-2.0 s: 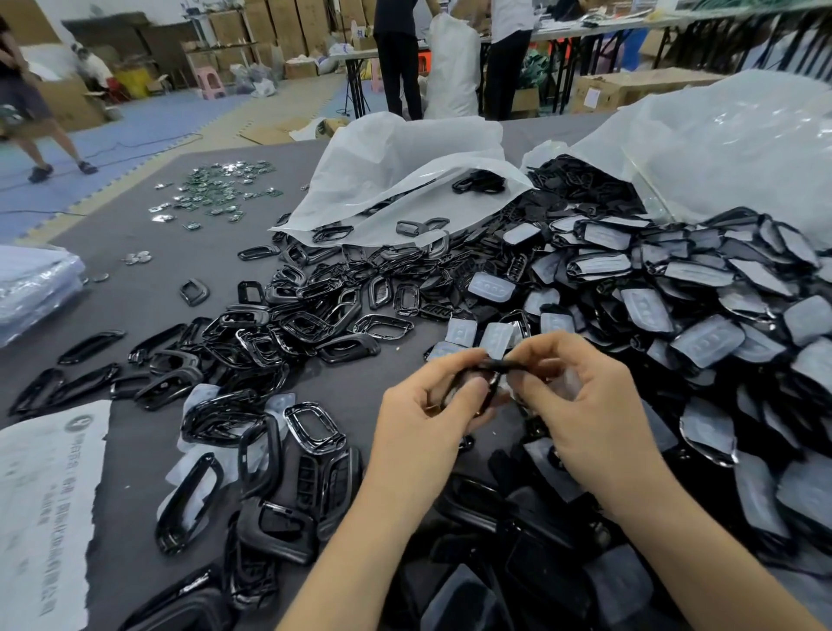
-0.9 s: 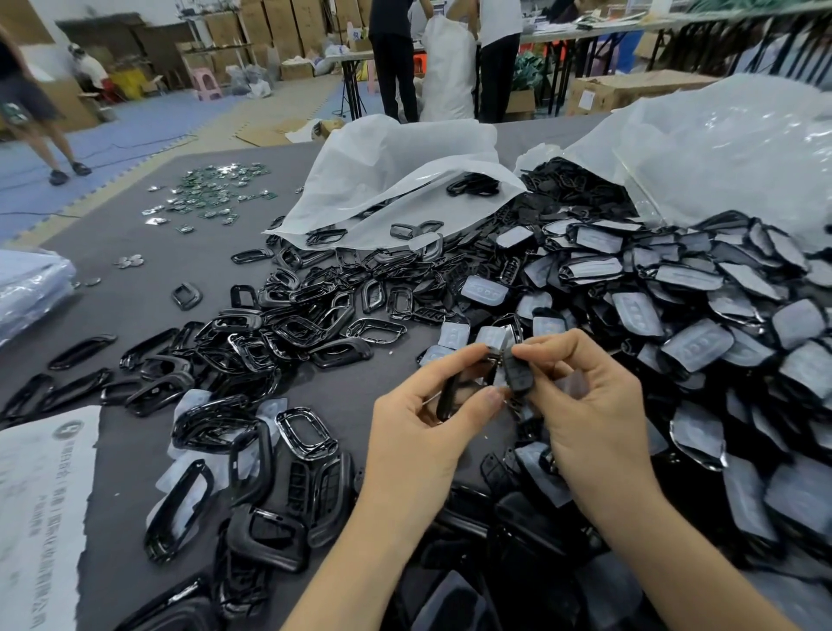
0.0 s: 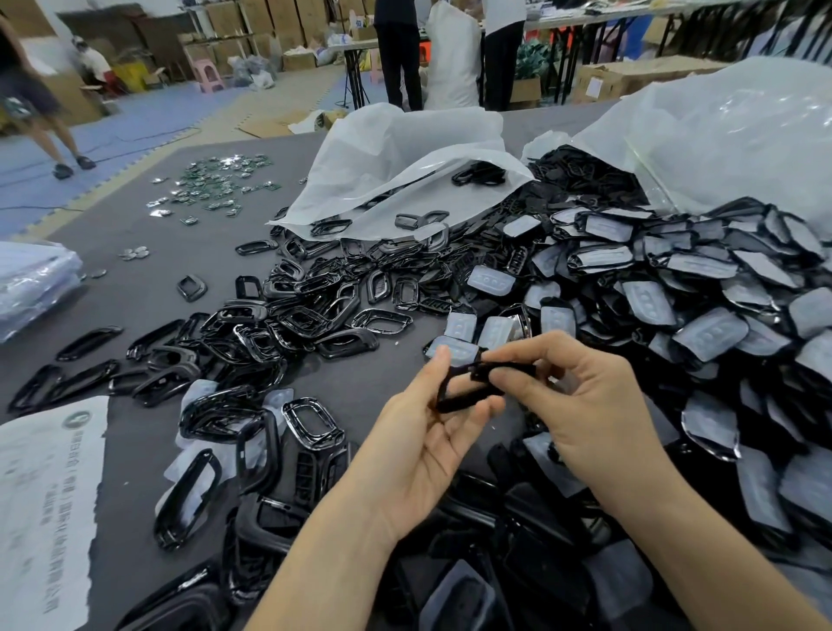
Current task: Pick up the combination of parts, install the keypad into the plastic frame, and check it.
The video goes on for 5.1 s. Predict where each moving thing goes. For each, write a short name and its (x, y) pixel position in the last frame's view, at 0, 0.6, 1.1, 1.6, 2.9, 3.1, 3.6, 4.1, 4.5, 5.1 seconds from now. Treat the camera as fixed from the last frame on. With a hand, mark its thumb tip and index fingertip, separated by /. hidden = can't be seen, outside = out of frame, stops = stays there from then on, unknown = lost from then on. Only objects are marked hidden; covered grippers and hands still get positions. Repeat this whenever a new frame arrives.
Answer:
glossy black plastic frame: (465, 388) (495, 389) (496, 399) (495, 398) (494, 398) (492, 399) (481, 396) (484, 396) (479, 396) (472, 390)
black keypad insert: (502, 372) (503, 396) (501, 404) (499, 404) (499, 402) (496, 403) (484, 396) (486, 396) (482, 396) (474, 392)
translucent protective film: (563, 381) hidden hidden hidden hidden hidden (531, 373) (527, 374) (536, 384) (501, 362)
left hand: (460, 355)/(496, 376) (481, 379)/(503, 383) (476, 373)/(501, 392) (484, 385)/(506, 380) (498, 399)/(520, 372) (502, 397)/(512, 378) (488, 392)/(497, 374) (494, 391)/(503, 370) (483, 389)/(492, 368) (471, 385)/(492, 372)
right hand: (487, 375)/(484, 359) (496, 373)/(503, 383) (493, 377)/(501, 387) (491, 385)/(508, 388) (494, 369)/(501, 373) (492, 372)/(499, 380) (524, 373)/(527, 349) (522, 354)/(519, 340) (546, 361)/(520, 358) (511, 352)/(514, 352)

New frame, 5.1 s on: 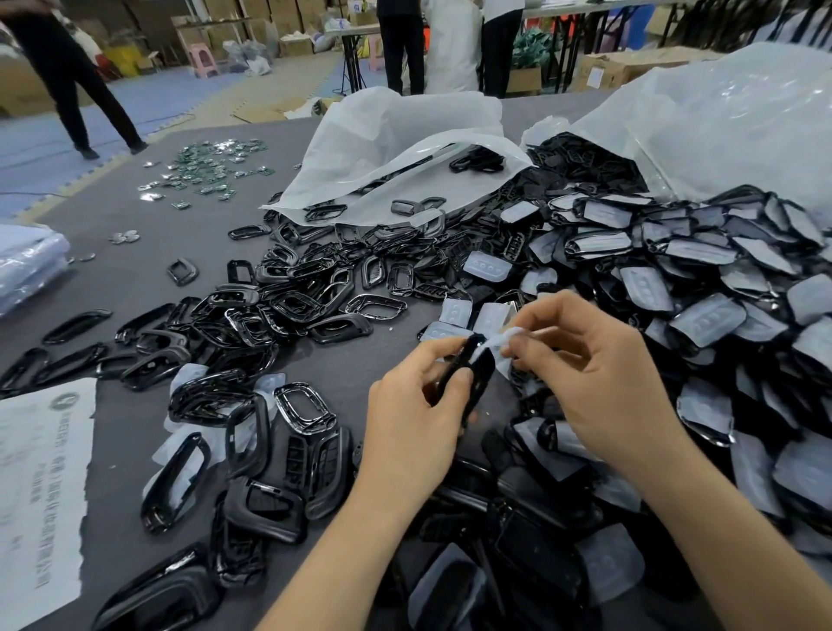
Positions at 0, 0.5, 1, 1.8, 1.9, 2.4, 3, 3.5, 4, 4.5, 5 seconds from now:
glossy black plastic frame: (465, 375) (457, 368) (469, 372) (491, 389) (490, 383) (488, 383) (493, 386) (497, 361) (485, 358) (500, 364) (506, 350)
black keypad insert: (468, 376) (458, 366) (472, 374) (495, 387) (493, 382) (491, 383) (496, 386) (499, 364) (488, 358) (501, 362) (507, 347)
translucent protective film: (495, 345) (473, 386) (492, 378) (497, 386) (495, 379) (491, 383) (496, 386) (503, 368) hidden hidden hidden
left hand: (465, 369)/(486, 356) (472, 367)/(473, 334) (486, 370)/(494, 330) (472, 376)/(508, 358) (460, 364)/(501, 352) (475, 371)/(502, 364) (474, 369)/(506, 362) (490, 361)/(514, 316) (478, 359)/(493, 338) (470, 358)/(486, 362) (477, 363)/(499, 346)
right hand: (506, 336)/(509, 335) (487, 363)/(480, 358) (489, 358)/(492, 354) (503, 367)/(501, 354) (505, 364)/(504, 353) (500, 367)/(500, 353) (503, 353)/(500, 358) (513, 344)/(514, 351) (521, 342)/(506, 345) (523, 344)/(499, 352) (539, 330)/(525, 341)

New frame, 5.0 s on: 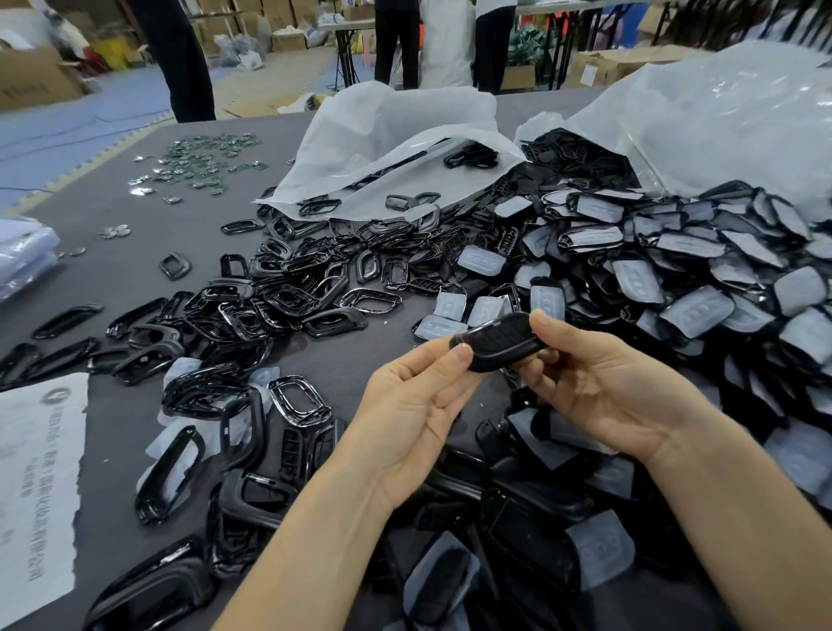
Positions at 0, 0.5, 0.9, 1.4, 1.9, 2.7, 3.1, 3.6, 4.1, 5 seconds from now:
glossy black plastic frame: (499, 341) (544, 365) (528, 369) (501, 370) (494, 366) (482, 355) (467, 345) (481, 350) (506, 360) (534, 367)
black keypad insert: (501, 338) (501, 350) (502, 359) (502, 370) (494, 366) (482, 355) (467, 345) (481, 350) (506, 362) hidden
translucent protective film: hidden (548, 362) (533, 364) (504, 370) (494, 368) (482, 355) (467, 345) (481, 350) (506, 365) (535, 370)
left hand: (471, 353)/(492, 337) (524, 384)/(538, 369) (558, 408)/(552, 374) (498, 364)/(516, 351) (509, 383)/(519, 342) (498, 367)/(513, 338) (479, 355)/(495, 336) (491, 363)/(499, 320) (499, 360)/(519, 319) (533, 385)/(538, 334)
right hand: (532, 321)/(518, 332) (520, 331)/(524, 349) (528, 329)/(522, 326) (498, 336)/(498, 329) (494, 338)/(496, 330) (490, 349)/(487, 337) (482, 366)/(468, 340) (495, 347)/(488, 347) (500, 325)/(502, 344) (518, 327)/(507, 331)

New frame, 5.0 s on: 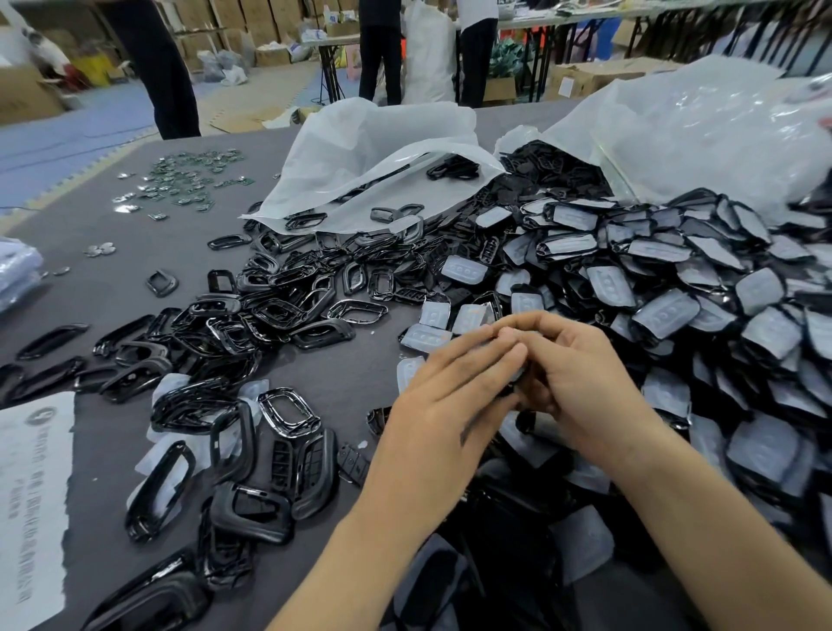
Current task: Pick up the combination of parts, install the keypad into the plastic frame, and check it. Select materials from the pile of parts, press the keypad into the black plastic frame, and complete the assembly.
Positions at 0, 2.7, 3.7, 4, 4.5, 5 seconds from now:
second glossy black plastic frame: hidden hidden hidden (402, 373) (378, 357) (452, 428)
second translucent protective film: (410, 375) (410, 375) (410, 375) (428, 370) (504, 318) hidden
left hand: (513, 388)/(516, 339) (625, 216)/(635, 169) (434, 325)/(386, 324) (422, 368)/(411, 371) (426, 341)/(419, 338) (495, 449)/(493, 401)
right hand: (498, 332)/(488, 337) (542, 305)/(539, 314) (515, 311)/(503, 325) (507, 319)/(496, 336) (500, 329)/(509, 333) (509, 305)/(526, 356)

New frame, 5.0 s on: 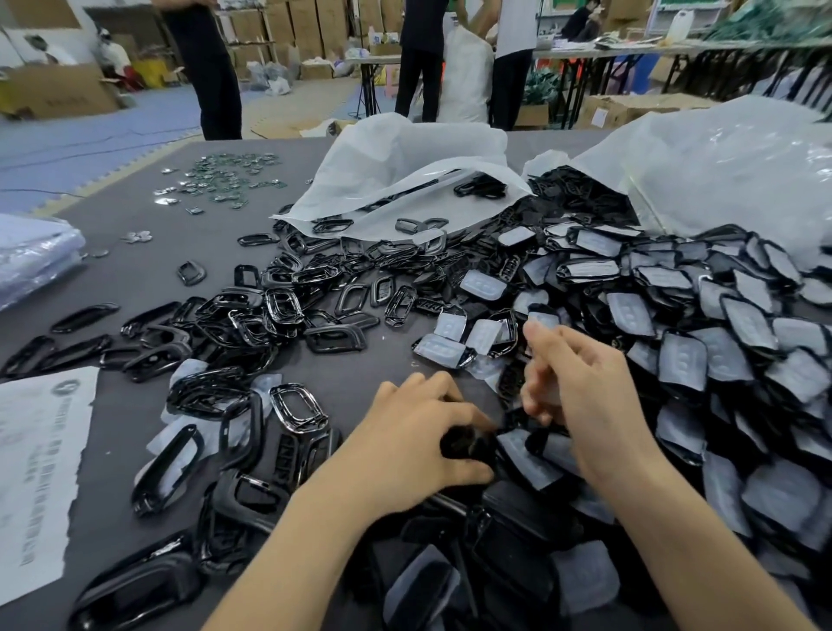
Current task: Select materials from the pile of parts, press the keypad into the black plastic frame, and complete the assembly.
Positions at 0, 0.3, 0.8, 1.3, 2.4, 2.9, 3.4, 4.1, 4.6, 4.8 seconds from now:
second glossy black plastic frame: (458, 441) (452, 436) (423, 369) (410, 368) (417, 355) (423, 356) (411, 369) (435, 372) (425, 360) (442, 360)
second black keypad insert: hidden hidden (461, 360) (464, 343) (500, 338) (494, 331) (505, 356) (517, 382) (491, 351) (469, 374)
left hand: (500, 467)/(501, 418) (493, 467)/(481, 441) (464, 363)/(456, 370) (415, 344)/(428, 314) (431, 376)/(427, 319) (441, 376)/(436, 321) (402, 367)/(445, 334) (428, 375)/(458, 357) (422, 365)/(455, 338) (440, 375)/(457, 317)
right hand: (525, 322)/(539, 375) (506, 347)/(532, 387) (464, 374)/(463, 373) (492, 354)/(473, 366) (519, 328)/(520, 348) (521, 332)/(515, 341) (519, 361)/(515, 362) (493, 370)/(509, 366) (513, 347)/(505, 345) (488, 366)/(485, 366)

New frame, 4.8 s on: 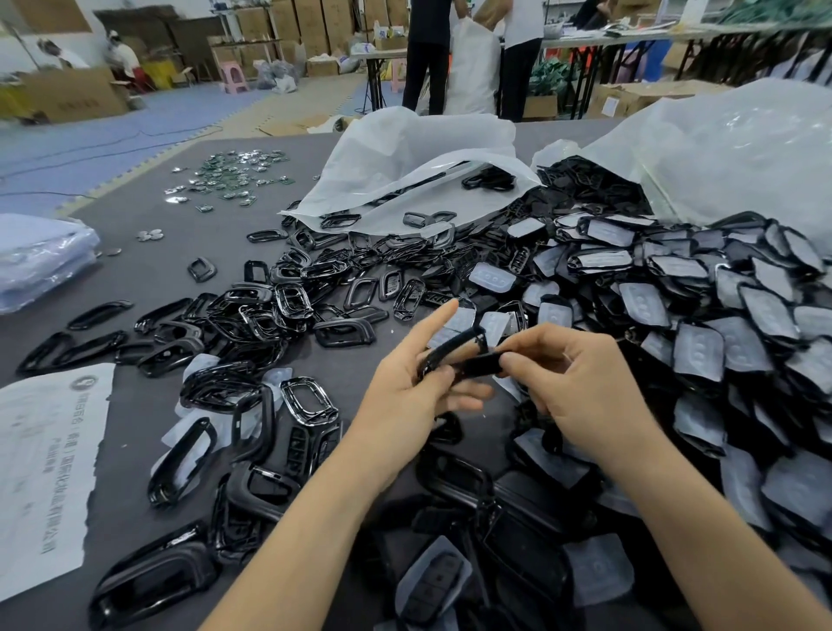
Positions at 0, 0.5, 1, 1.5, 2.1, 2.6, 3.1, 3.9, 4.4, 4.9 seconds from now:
second glossy black plastic frame: (451, 353) (462, 373) (460, 377) (479, 374) (482, 371) (483, 370) (475, 384) (495, 395) (459, 364) (451, 354)
second black keypad insert: (478, 366) (473, 377) (464, 381) (482, 378) (483, 373) (484, 371) (477, 386) (496, 396) (460, 365) (452, 355)
second translucent protective film: hidden hidden hidden hidden hidden hidden hidden (542, 389) (505, 351) (513, 327)
left hand: (449, 368)/(466, 309) (452, 383)/(499, 355) (454, 380)/(498, 365) (477, 385)/(503, 360) (472, 366)/(489, 362) (474, 383)/(499, 357) (476, 376)/(493, 387) (506, 383)/(529, 388) (463, 349)/(483, 353) (452, 345)/(470, 345)
right hand: (498, 358)/(495, 357) (488, 360)/(497, 366) (478, 355)/(485, 368) (495, 354)/(511, 341) (500, 352)/(497, 349) (502, 349)/(504, 355) (485, 361)/(485, 360) (535, 376)/(522, 305) (506, 349)/(508, 333) (537, 321)/(537, 312)

